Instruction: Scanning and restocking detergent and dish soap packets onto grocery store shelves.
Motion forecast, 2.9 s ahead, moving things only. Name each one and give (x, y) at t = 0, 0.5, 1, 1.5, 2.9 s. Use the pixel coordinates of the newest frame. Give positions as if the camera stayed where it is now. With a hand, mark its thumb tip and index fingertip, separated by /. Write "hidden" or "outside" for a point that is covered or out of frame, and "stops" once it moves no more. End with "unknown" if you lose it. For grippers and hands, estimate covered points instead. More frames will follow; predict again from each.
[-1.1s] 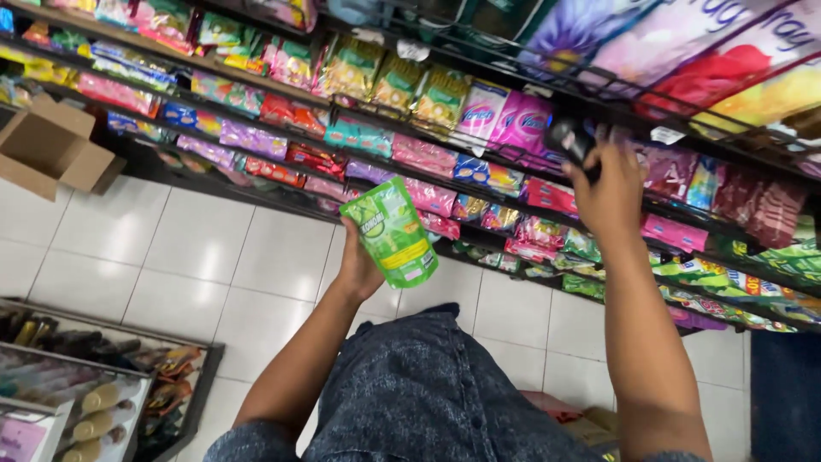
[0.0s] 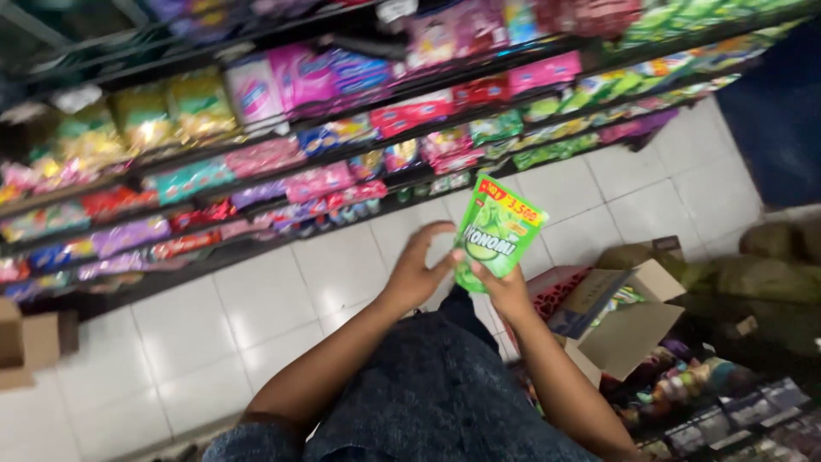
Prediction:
green Ekonomi dish soap pouch: (495, 234) (625, 208) outside outside outside
left hand: (453, 250)/(455, 225) (629, 183)/(629, 189) outside outside outside
right hand: (470, 268)/(473, 245) (591, 235)/(596, 211) outside outside outside

